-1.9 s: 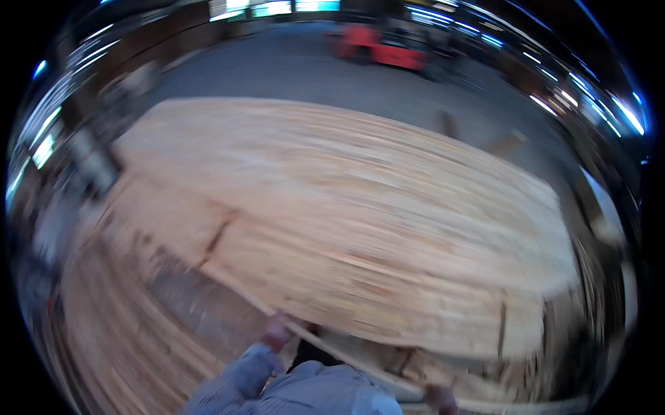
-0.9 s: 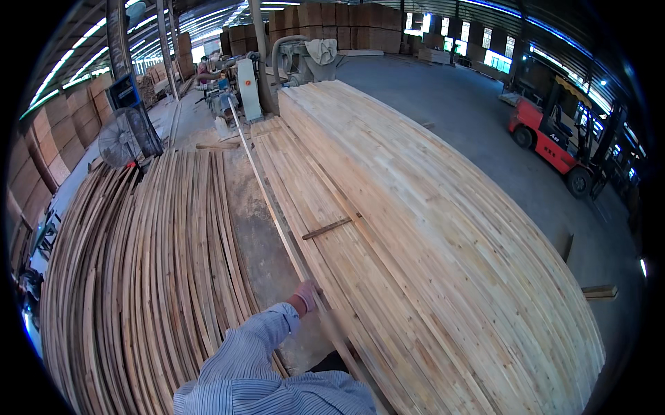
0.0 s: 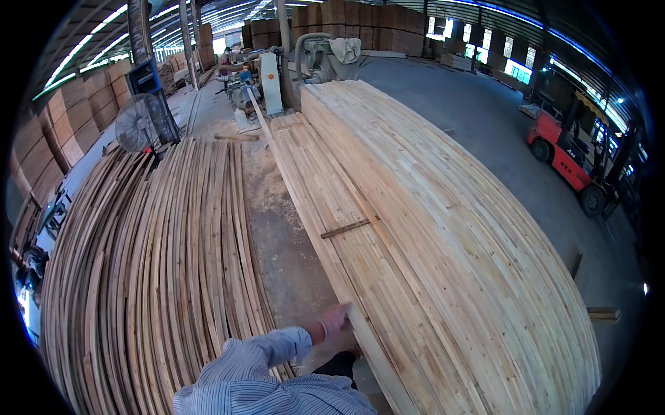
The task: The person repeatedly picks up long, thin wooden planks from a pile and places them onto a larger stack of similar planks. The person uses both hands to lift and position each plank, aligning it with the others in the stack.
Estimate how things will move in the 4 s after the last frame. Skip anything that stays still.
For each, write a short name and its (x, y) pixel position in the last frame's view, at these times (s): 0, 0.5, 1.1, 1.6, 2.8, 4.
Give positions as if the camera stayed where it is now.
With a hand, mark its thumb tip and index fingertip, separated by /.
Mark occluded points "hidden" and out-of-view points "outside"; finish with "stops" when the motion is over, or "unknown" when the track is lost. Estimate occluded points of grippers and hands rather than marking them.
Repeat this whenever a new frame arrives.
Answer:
long thin wooden plank: (332, 270) (331, 231) (379, 351) (360, 304) (318, 178) (318, 178)
left hand: (352, 305)/(357, 313) (326, 254)/(329, 243) (358, 303)/(359, 296) (341, 294)/(343, 279) (410, 320)/(411, 309) (367, 355)/(370, 355)
right hand: outside outside (375, 378)/(389, 376) outside outside outside

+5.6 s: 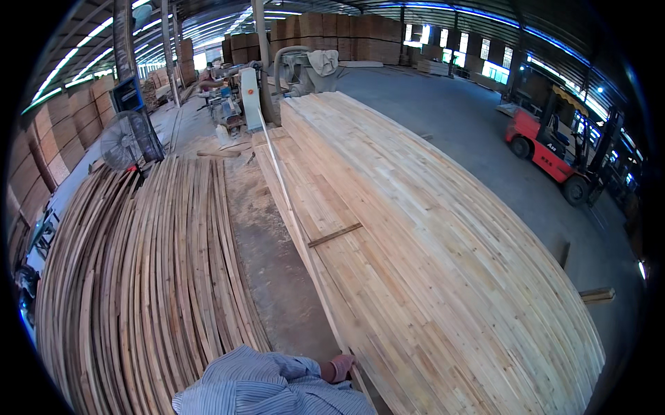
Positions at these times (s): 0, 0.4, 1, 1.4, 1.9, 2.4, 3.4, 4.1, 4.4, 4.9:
long thin wooden plank: (335, 327) (317, 301) (344, 308) (326, 278) (304, 258) (296, 249) (300, 237) (288, 185) stops
left hand: (353, 363)/(357, 362) (323, 304)/(324, 311) (347, 341)/(359, 343) (348, 342)/(355, 343) (325, 302)/(349, 311) (326, 310)/(342, 321) (334, 331)/(338, 337) (347, 300)/(350, 306) (380, 288)/(389, 295) (394, 281)/(400, 287)
right hand: outside outside (396, 407)/(399, 410) outside outside outside (383, 400)/(393, 397) (434, 376)/(444, 372) (461, 319)/(479, 309) (462, 307)/(479, 299)

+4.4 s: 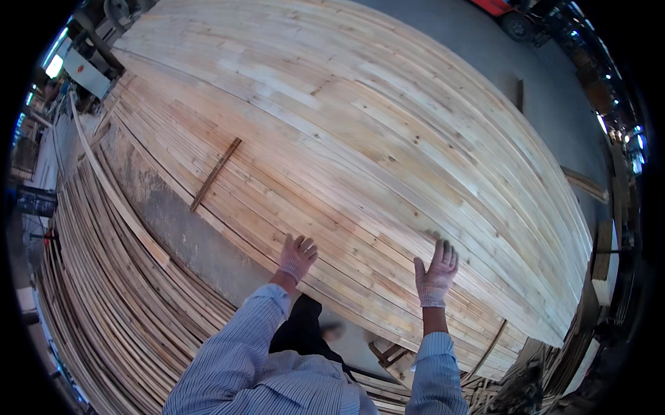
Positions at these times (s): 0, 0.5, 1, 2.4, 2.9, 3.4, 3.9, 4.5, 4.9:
bundle of stacked wooden planks: (332, 187) (343, 199) (344, 212) (342, 273) (293, 223) (287, 188) (308, 197) stops
long thin wooden plank: hidden hidden hidden hidden hidden (254, 125) (224, 284) (239, 399) (182, 358)
left hand: (288, 234)/(304, 237) (309, 195)/(320, 196) (309, 195)/(319, 199) (287, 223)/(292, 231) (289, 234)/(292, 244) (290, 215)/(296, 223) (303, 251)/(317, 259) (268, 320)/(275, 327) (201, 285)/(214, 287)
right hand: (417, 261)/(440, 241) (413, 237)/(437, 221) (411, 242)/(435, 224) (407, 268)/(414, 256) (404, 280)/(423, 262) (409, 270)/(423, 252) (388, 348)/(407, 330) (400, 382)/(414, 371) (405, 385)/(416, 375)

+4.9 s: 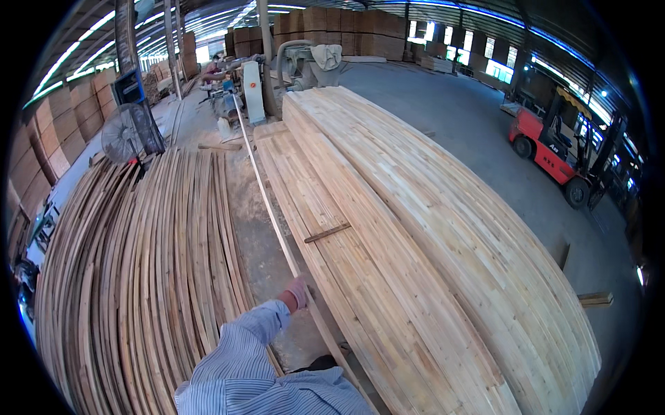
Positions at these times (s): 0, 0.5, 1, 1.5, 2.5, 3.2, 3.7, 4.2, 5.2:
long thin wooden plank: (298, 278) (320, 307) (330, 335) (301, 265) (291, 232) (279, 207) (231, 110) stops
long thin wooden plank: hidden hidden hidden hidden hidden (451, 307) (450, 314) (381, 337) (317, 314)
left hand: (304, 275)/(310, 283) (323, 340)/(318, 345) (336, 346)/(343, 351) (335, 343)/(341, 346) (360, 371)/(364, 373) (306, 291)/(310, 297) (303, 321)/(299, 323) (382, 320)/(387, 327) (332, 328)/(335, 334)
right hand: outside (383, 409)/(390, 407) (375, 400)/(377, 403) outside (368, 372)/(377, 372) (458, 351)/(470, 346) (466, 345)/(473, 343) (400, 396)/(409, 391) outside

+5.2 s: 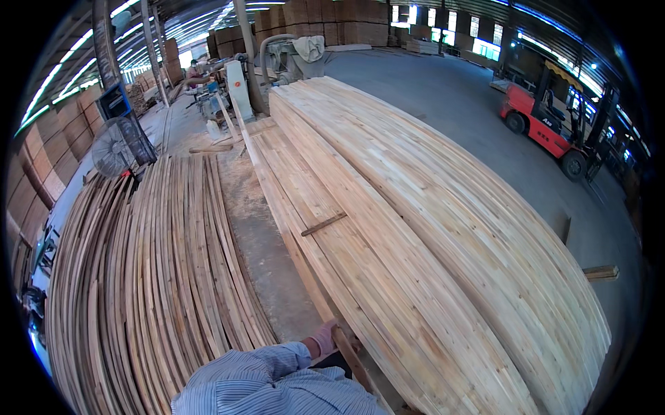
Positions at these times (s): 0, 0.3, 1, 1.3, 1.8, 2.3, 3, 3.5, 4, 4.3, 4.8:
long thin wooden plank: (322, 306) (302, 298) (273, 292) (270, 279) (264, 280) (265, 295) (294, 277) (256, 248) (349, 214) (300, 198) (239, 120)
long thin wooden plank: hidden hidden hidden hidden hidden hidden hidden hidden hidden (406, 247) (400, 228)
left hand: (338, 320)/(341, 325) (322, 308)/(328, 313) (350, 351)/(359, 352) (332, 311)/(339, 315) (319, 307)/(324, 311) (329, 323)/(334, 327) (335, 315)/(344, 318) (319, 279)/(325, 283) (354, 333)/(362, 340) (314, 296)/(324, 303) (310, 323)/(314, 328)
right hand: outside outside (353, 375)/(368, 368) (388, 407)/(399, 394) outside outside/(404, 410) unknown

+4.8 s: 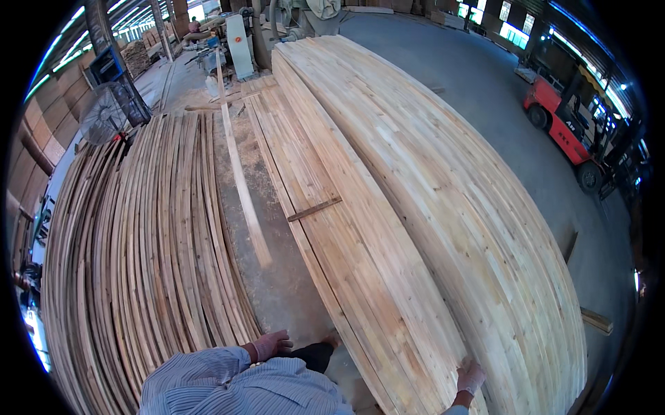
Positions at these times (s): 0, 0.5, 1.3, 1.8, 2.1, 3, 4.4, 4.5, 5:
long thin wooden plank: (400, 233) (339, 285) (306, 307) (277, 290) (293, 294) (314, 330) (321, 344) (321, 344) (316, 344)
left hand: (284, 331)/(288, 336) (353, 328)/(357, 333) (319, 340)/(324, 342) (287, 302)/(298, 302) (296, 318)/(311, 319) (307, 327)/(317, 336) (304, 311)/(321, 321) (301, 311)/(318, 320) (297, 312)/(312, 317)
right hand: (458, 373)/(471, 362) outside outside outside outside/(359, 411) outside outside outside outside

